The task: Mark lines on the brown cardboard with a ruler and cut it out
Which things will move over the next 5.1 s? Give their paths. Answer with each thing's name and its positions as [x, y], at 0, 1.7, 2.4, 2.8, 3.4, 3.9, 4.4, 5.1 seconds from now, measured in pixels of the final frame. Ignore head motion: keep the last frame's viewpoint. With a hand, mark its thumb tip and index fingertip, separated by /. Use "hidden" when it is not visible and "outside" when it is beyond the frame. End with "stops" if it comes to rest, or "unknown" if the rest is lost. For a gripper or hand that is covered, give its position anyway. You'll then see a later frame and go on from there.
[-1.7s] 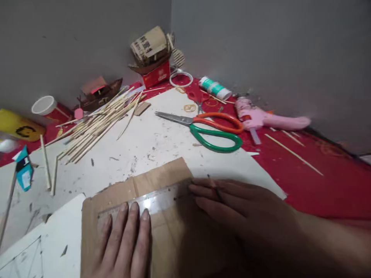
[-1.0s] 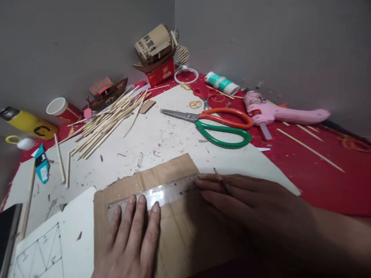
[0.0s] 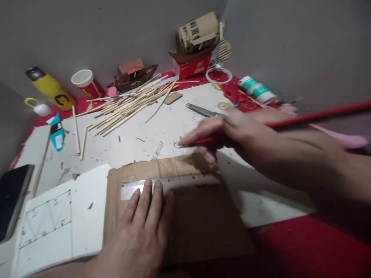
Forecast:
clear plastic ruler: [169, 185] [167, 186] [164, 188] [165, 189] [163, 190] [164, 189] stops
red and black pencil: hidden [251, 173] [153, 144] [149, 146] [143, 144] [144, 143] [158, 141] [182, 139]
left hand: [188, 273]/[172, 195] [188, 242]/[183, 198] [174, 226]/[183, 200] [174, 226]/[183, 198] [199, 268]/[183, 196] [191, 262]/[181, 195] [190, 265]/[181, 196] [193, 266]/[180, 196]

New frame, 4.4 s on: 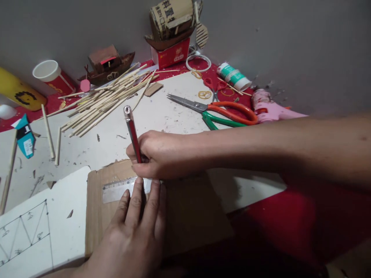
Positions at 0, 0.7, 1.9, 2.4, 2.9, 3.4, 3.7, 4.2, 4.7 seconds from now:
clear plastic ruler: [148, 185] [148, 184] [147, 181] [149, 181] [149, 181] [155, 193] [157, 194] [157, 193] [173, 212]
red and black pencil: [133, 139] [157, 134] [220, 122] [250, 116] [327, 104] [301, 193] [258, 187] [237, 177] [225, 170]
left hand: [175, 256]/[164, 192] [178, 257]/[163, 192] [181, 257]/[163, 191] [182, 262]/[165, 191] [181, 259]/[164, 191] [180, 246]/[172, 204] [182, 247]/[174, 204] [181, 246]/[173, 206] [182, 266]/[188, 228]
right hand: [141, 167]/[146, 170] [156, 165]/[162, 167] [190, 155]/[205, 161] [199, 152]/[215, 160] [219, 141]/[235, 158] [211, 153]/[201, 155] [207, 160]/[197, 154] [209, 150]/[194, 146] [203, 149]/[192, 144]

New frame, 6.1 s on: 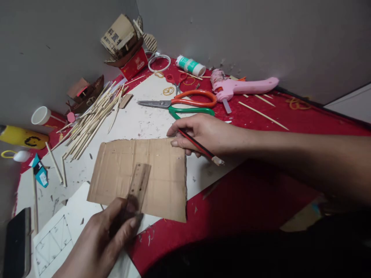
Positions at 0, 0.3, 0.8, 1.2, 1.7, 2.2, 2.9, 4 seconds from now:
clear plastic ruler: [134, 202] [143, 205] [148, 199] [147, 207] [158, 202] [162, 204] [171, 202] [170, 203]
red and black pencil: [197, 144] [198, 147] [199, 153] stops
left hand: [136, 220]/[133, 225] [146, 199]/[147, 196] [154, 220]/[146, 187] [140, 246]/[135, 213] [160, 249]/[143, 216] [163, 247]/[154, 219] [171, 249]/[162, 216] [173, 249]/[164, 223]

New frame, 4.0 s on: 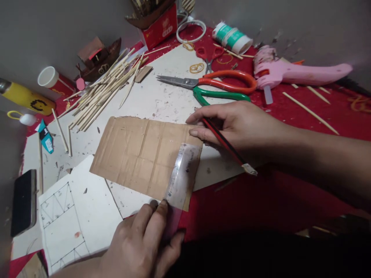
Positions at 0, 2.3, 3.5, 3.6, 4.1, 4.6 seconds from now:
clear plastic ruler: [179, 188] [187, 189] [189, 191] stops
left hand: [176, 231]/[169, 206] [176, 230]/[175, 204] [186, 232]/[182, 210] [187, 235]/[183, 211] [185, 236]/[185, 218] [183, 241]/[184, 225]

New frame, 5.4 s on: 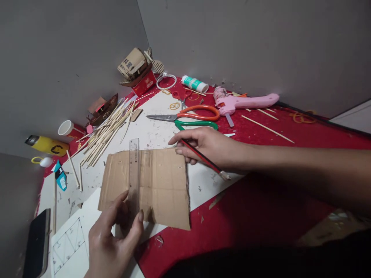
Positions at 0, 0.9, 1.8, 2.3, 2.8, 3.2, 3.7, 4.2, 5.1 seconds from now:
clear plastic ruler: [134, 185] [170, 203] [158, 200] stops
red and black pencil: [203, 158] [228, 147] [237, 195] [240, 197] [222, 169] [207, 146] [187, 151] [182, 153] [181, 155]
brown cardboard sheet: [148, 185] [159, 221] [154, 220] stops
left hand: [135, 213]/[128, 195] [147, 226]/[152, 205] [176, 253]/[168, 208] [180, 256]/[170, 207] [166, 238]/[170, 206] [164, 230]/[172, 208] [168, 233]/[173, 206] [163, 233]/[173, 206] [180, 257]/[171, 203]
right hand: [176, 151]/[168, 148] [177, 139]/[170, 140] [183, 177]/[186, 186] [192, 185]/[183, 185] unknown

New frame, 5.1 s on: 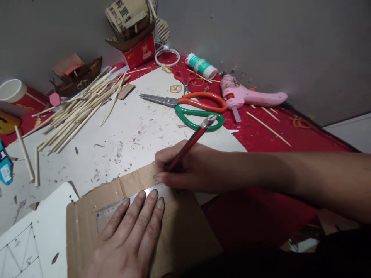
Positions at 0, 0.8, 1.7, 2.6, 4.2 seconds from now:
clear plastic ruler: [146, 201] [146, 200] [147, 200] [146, 204] [117, 215]
red and black pencil: [187, 148] [194, 140] [253, 85] [200, 183] [195, 189]
brown cardboard sheet: [139, 228] [139, 228] [139, 228] [147, 229] [141, 229]
left hand: [167, 266]/[162, 205] [165, 266]/[162, 205] [164, 267]/[160, 206] outside/[164, 208] [141, 277]/[129, 222]
right hand: [160, 178]/[174, 184] [172, 171]/[186, 178] [190, 149]/[207, 160] [166, 181]/[154, 171] [173, 184]/[149, 174]

